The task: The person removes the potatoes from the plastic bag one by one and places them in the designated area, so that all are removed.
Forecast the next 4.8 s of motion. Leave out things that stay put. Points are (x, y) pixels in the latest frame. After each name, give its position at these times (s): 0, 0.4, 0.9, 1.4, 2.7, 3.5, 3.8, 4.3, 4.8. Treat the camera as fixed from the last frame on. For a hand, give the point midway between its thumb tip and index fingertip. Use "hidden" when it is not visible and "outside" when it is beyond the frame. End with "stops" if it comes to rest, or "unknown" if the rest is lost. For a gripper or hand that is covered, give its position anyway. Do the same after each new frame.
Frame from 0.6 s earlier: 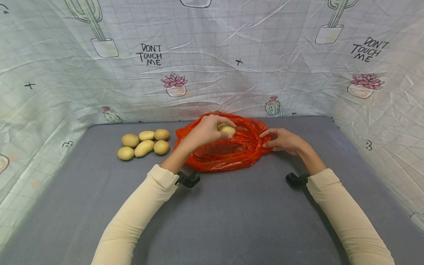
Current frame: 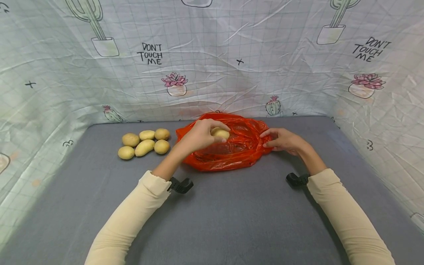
yellow oval potato: (221, 135) (216, 138) (214, 141) (207, 145) (171, 157) (147, 161) (138, 162) (127, 164) (123, 167)
left hand: (226, 137) (223, 140) (220, 144) (214, 148) (177, 159) (152, 163) (144, 164) (132, 166) (127, 170)

